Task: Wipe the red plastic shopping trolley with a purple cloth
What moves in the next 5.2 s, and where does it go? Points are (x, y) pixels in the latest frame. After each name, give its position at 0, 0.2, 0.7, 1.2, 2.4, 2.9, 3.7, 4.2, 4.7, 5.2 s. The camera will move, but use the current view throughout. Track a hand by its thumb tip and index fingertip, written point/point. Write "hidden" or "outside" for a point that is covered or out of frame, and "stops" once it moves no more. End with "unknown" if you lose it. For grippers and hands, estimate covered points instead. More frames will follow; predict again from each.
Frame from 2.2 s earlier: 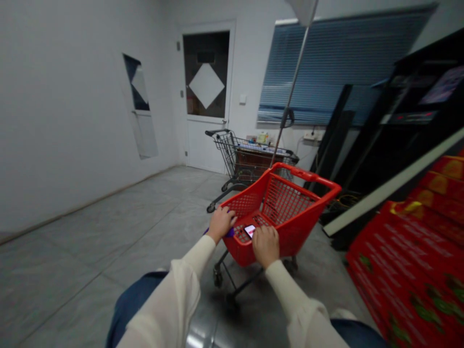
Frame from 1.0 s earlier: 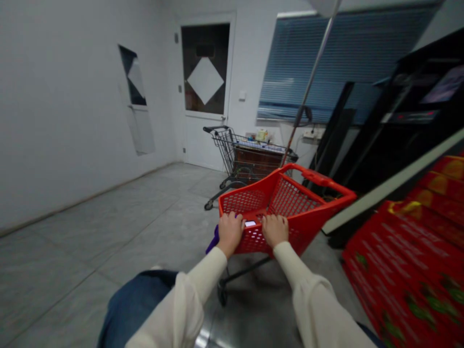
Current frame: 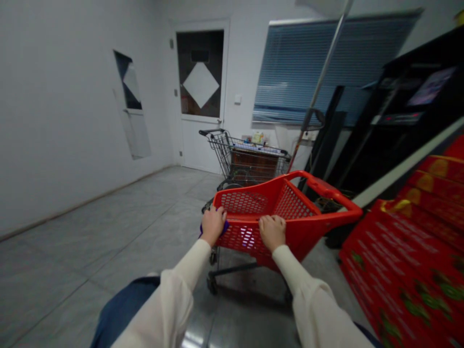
red plastic shopping trolley: (274, 222) (276, 225) (273, 226) (269, 227) (260, 222) stops
purple cloth: (223, 228) (216, 230) (219, 228) (210, 226) (238, 224) (238, 223) (243, 225) (242, 220) (243, 223) (246, 224)
left hand: (225, 212)/(222, 212) (240, 213)/(236, 212) (242, 213)/(238, 213) (233, 210)/(230, 210) (251, 209)/(247, 209) (251, 209)/(247, 209) (248, 209)/(246, 209) (249, 207)/(247, 207) (248, 208)/(247, 208) (253, 208)/(253, 209)
right hand: (261, 219)/(261, 223) (260, 220)/(259, 224) (258, 221)/(257, 225) (271, 218)/(272, 224) (270, 214)/(271, 219) (266, 214)/(267, 218) (279, 213)/(278, 216) (272, 211)/(270, 213) (284, 210)/(283, 210) (292, 212)/(291, 212)

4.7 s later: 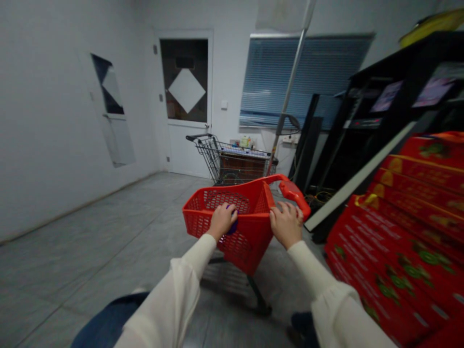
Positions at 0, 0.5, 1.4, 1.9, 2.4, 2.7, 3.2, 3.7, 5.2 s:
purple cloth: (232, 227) (235, 227) (238, 224) (236, 225) (239, 222) (233, 225) (228, 222) (223, 223) (207, 220)
left hand: (237, 211)/(236, 211) (242, 212)/(241, 212) (244, 207)/(246, 207) (241, 205)/(243, 206) (244, 205)/(245, 205) (237, 204)/(238, 204) (232, 201)/(234, 203) (233, 201)/(235, 203) (237, 199)/(234, 199)
right hand: (270, 211)/(269, 211) (278, 212)/(277, 213) (272, 214)/(270, 213) (279, 207)/(272, 203) (265, 210)/(260, 202) (262, 208)/(255, 202) (261, 206)/(258, 199) (258, 204)/(254, 197) (258, 202)/(255, 195)

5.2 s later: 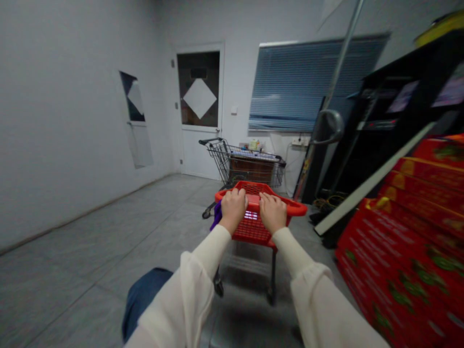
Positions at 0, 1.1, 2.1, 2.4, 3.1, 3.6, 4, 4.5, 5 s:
purple cloth: (217, 214) (223, 208) (246, 213) (238, 212) (241, 212) (236, 212) (233, 210) (230, 210) (225, 206)
left hand: (244, 196)/(241, 197) (251, 196)/(248, 194) (257, 196)/(254, 195) (252, 195)/(249, 195) (250, 197)/(249, 196) (243, 196)/(243, 195) (240, 195)/(239, 195) (239, 194)/(237, 195) (231, 191)/(231, 191)
right hand: (262, 200)/(261, 194) (270, 203)/(270, 197) (274, 206)/(271, 203) (263, 206)/(261, 202) (268, 208)/(264, 202) (264, 208)/(257, 202) (256, 208)/(249, 202) (253, 209)/(267, 196) (242, 209)/(251, 201)

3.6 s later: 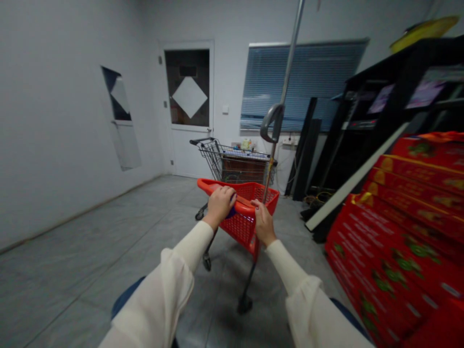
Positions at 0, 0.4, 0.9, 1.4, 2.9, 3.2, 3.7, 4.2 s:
purple cloth: (230, 213) (227, 212) (224, 211) (219, 207) (191, 220) (188, 218) (193, 218) (196, 216)
left hand: (237, 196)/(236, 196) (233, 196)/(232, 196) (232, 195)/(231, 195) (224, 192)/(224, 192) (212, 216)/(214, 210) (213, 211)/(217, 204) (221, 212)/(226, 207) (223, 211)/(225, 210)
right hand: (258, 208)/(250, 202) (250, 208)/(243, 202) (247, 210)/(261, 195) (236, 209)/(245, 201) (227, 215)/(222, 211) (228, 215)/(225, 211) (239, 218)/(237, 222) (240, 217)/(241, 222)

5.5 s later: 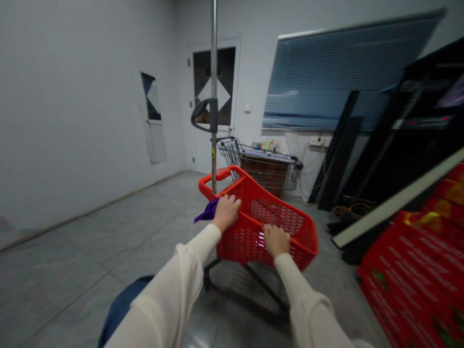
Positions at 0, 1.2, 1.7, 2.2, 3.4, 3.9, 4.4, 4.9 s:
red plastic shopping trolley: (255, 224) (256, 212) (260, 212) (257, 211) (262, 221) (256, 226) stops
purple cloth: (208, 211) (234, 211) (234, 210) (225, 205) (236, 213) (231, 217) (245, 225) (240, 228)
left hand: (237, 209)/(238, 207) (255, 213)/(255, 212) (255, 206)/(252, 206) (248, 201)/(245, 201) (245, 198)/(242, 197) (245, 204)/(242, 203) (255, 211)/(251, 210) (258, 216)/(255, 215)
right hand: (265, 226)/(267, 230) (266, 218)/(266, 223) (264, 217)/(265, 222) (264, 218)/(264, 222) (266, 221)/(267, 226) (268, 224)/(269, 230) stops

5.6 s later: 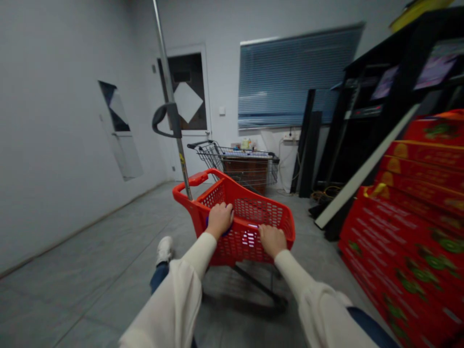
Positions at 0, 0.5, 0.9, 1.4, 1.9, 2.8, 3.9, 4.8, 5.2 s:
purple cloth: (219, 225) (215, 228) (239, 237) (227, 232) (230, 236) (223, 234) (252, 239) (242, 230) (237, 230)
left hand: (233, 210)/(230, 211) (231, 209)/(228, 210) (248, 218)/(245, 218) (252, 220)/(249, 219) (255, 221)/(252, 221) (251, 219)/(247, 219) (259, 222)/(257, 221) (266, 226)/(264, 224) (262, 224)/(260, 222)
right hand: (260, 226)/(262, 231) (258, 226)/(261, 231) (260, 226)/(261, 231) (260, 227)/(262, 232) (265, 231)/(267, 235) (266, 231)/(267, 234) (272, 232)/(270, 236) stops

